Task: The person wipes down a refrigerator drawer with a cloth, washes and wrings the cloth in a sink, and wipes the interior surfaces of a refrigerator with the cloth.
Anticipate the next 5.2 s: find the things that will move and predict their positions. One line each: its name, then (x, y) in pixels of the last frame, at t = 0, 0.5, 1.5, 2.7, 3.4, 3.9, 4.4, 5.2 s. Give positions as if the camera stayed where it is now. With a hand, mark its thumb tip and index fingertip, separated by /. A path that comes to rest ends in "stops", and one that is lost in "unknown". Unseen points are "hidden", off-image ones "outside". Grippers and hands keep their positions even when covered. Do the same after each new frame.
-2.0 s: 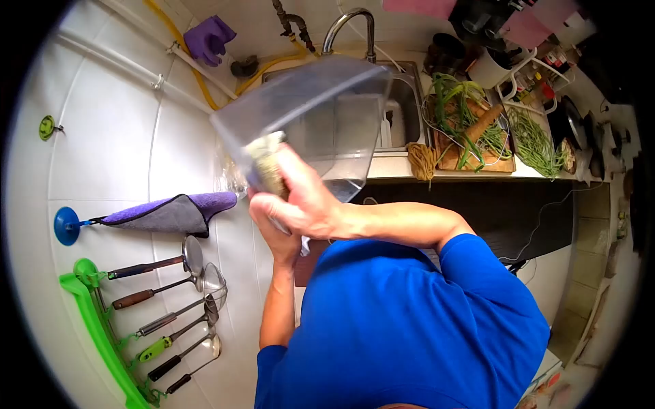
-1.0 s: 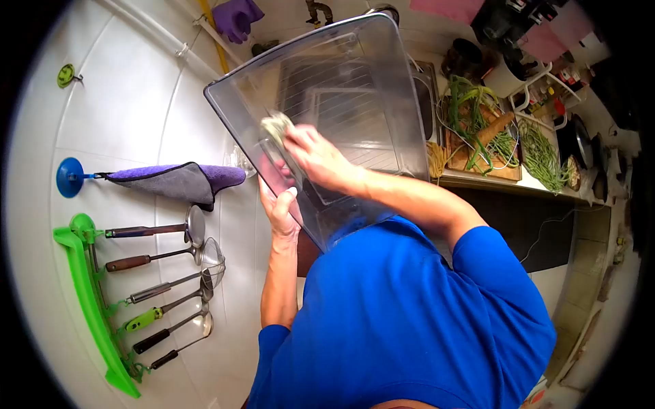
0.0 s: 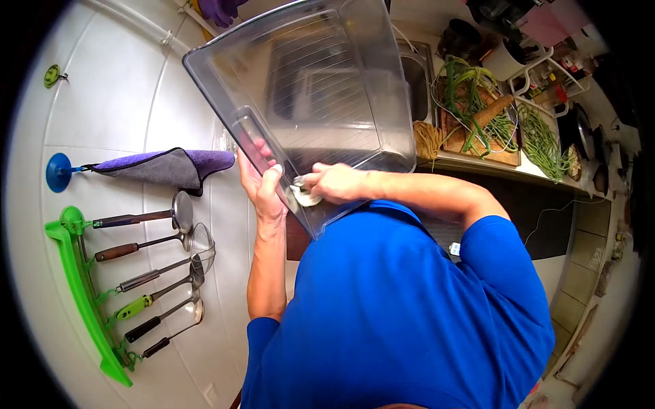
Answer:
clear plastic refrigerator drawer: (312, 107) (311, 116) (320, 112) (321, 115) (321, 129) (308, 128) (327, 119) (329, 113)
small pale cleaning cloth: (304, 191) (318, 136) (326, 147) (368, 170) (344, 107) (363, 174) (368, 96) (394, 33)
left hand: (276, 167)/(252, 135) (278, 168)/(250, 135) (284, 164)/(252, 129) (274, 159)/(254, 131) (286, 164)/(258, 133) (276, 166)/(249, 139) (289, 159)/(264, 125) (282, 159)/(267, 123)
right hand: (327, 197)/(319, 197) (300, 141)/(311, 123) (306, 125)/(309, 121) (447, 191)/(446, 187) (358, 117)/(355, 110) (373, 182)/(375, 177) (376, 118)/(375, 102) (409, 25)/(399, 24)

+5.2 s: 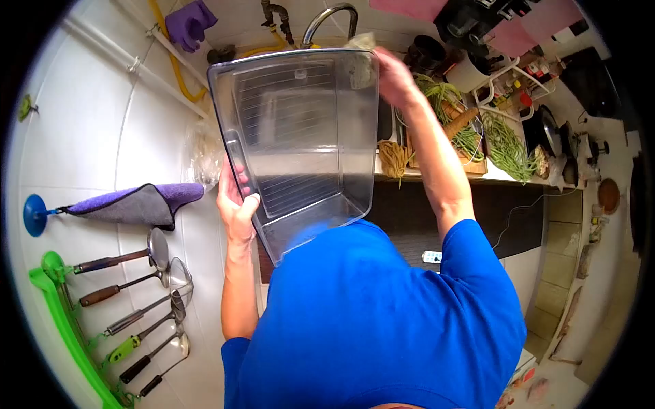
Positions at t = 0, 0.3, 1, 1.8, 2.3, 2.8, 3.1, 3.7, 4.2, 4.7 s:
clear plastic refrigerator drawer: (297, 148) (265, 155) (287, 142) (299, 137) (300, 140) (273, 143) (246, 167) (266, 193) (401, 240) (547, 301)
small pale cleaning cloth: (361, 59) (338, 177) (353, 56) (325, 115) (331, 190) (371, 182) (383, 142) (369, 156) stops
left hand: (254, 197)/(236, 161) (235, 208)/(212, 179) (259, 198)/(227, 164) (271, 195)/(244, 161) (276, 188)/(246, 160) (260, 197)/(223, 177) (234, 227)/(197, 208) (234, 256)/(207, 228) (321, 304)/(306, 247) (527, 326)/(540, 285)
right hand: (376, 51)/(366, 49) (345, 165)/(333, 169) (354, 71)/(358, 62) (343, 116)/(339, 108) (343, 199)/(339, 190) (386, 179)/(385, 178) (394, 148)/(387, 143) (379, 218)/(385, 207) (385, 348)/(394, 302) (489, 343)/(486, 324)

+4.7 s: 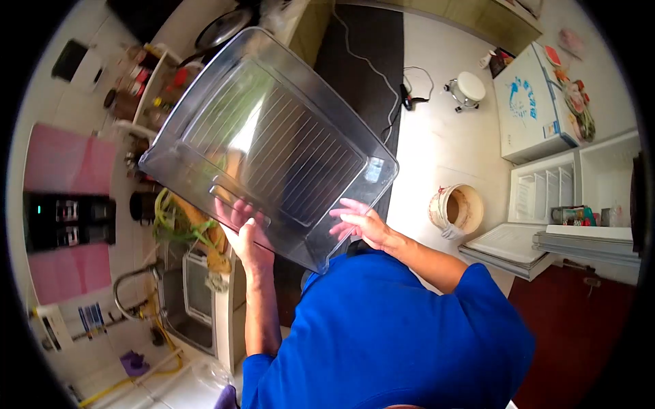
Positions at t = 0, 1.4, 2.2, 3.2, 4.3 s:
clear plastic refrigerator drawer: (271, 148) outside outside outside outside
left hand: (251, 221)/(219, 200) outside outside outside outside
right hand: (343, 215)/(341, 200) outside/(412, 1) outside outside outside

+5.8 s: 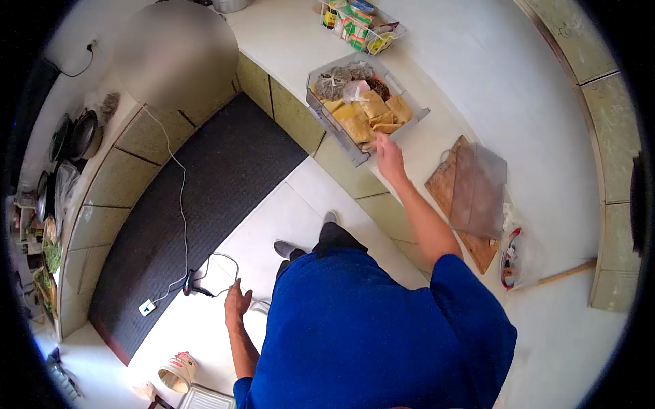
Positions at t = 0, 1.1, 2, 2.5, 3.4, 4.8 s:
left hand: (250, 293)/(237, 279) (173, 248)/(167, 247) (158, 297)/(164, 299) (118, 316)/(124, 318) (91, 337)/(95, 337) (52, 307)/(52, 304)
right hand: (379, 145)/(375, 140) (209, 102)/(213, 102) (123, 198)/(123, 199) (82, 254)/(84, 254) (53, 295)/(54, 295) (52, 307)/(51, 305)

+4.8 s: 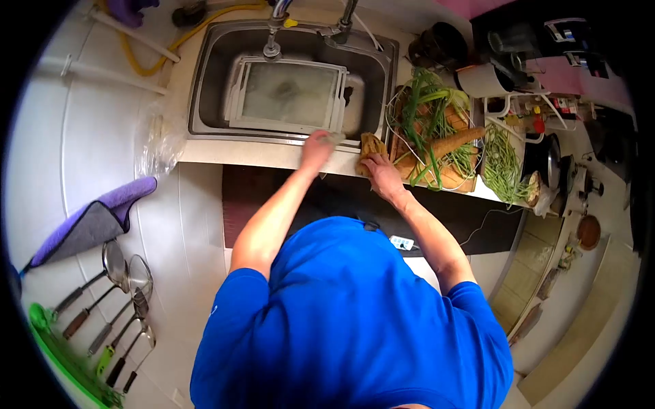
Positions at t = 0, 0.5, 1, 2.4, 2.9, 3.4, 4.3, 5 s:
small pale cleaning cloth: (332, 139) (271, 74) (270, 62) hidden hidden (257, 55) hidden (263, 59)
left hand: (331, 147)/(332, 138) (259, 83)/(265, 81) (275, 66)/(281, 61) (271, 55)/(282, 63) (279, 62)/(288, 65) (233, 59)/(245, 62) (244, 71)/(249, 76) (263, 60)/(268, 64)
right hand: (373, 171)/(365, 161) (333, 52)/(344, 38) (327, 59)/(337, 43) (275, 58)/(280, 57) (283, 63)/(285, 60) (279, 49)/(265, 54) (297, 45)/(289, 51) (278, 66)/(282, 62)

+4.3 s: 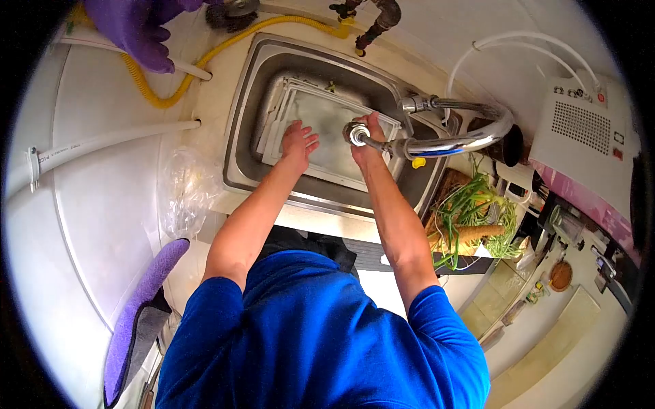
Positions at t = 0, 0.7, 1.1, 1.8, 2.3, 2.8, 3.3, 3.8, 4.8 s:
small pale cleaning cloth: hidden (336, 129) (335, 131) (334, 135) (350, 177) (385, 187) (383, 170) (388, 176) (400, 191)
left hand: (301, 121)/(302, 122) (328, 117)/(331, 121) (333, 118)/(343, 127) (338, 143)/(337, 132) (353, 163)/(359, 157) (392, 170)/(381, 171) (381, 182)/(391, 168) (389, 188)/(388, 184) (397, 203)/(397, 196)
right hand: (374, 112)/(364, 118) (345, 130)/(348, 122) (335, 130)/(338, 133) (396, 137)/(397, 129) (361, 160)/(336, 160) (370, 202)/(379, 207) (376, 185)/(378, 184) (380, 200)/(381, 198) (406, 193)/(409, 190)

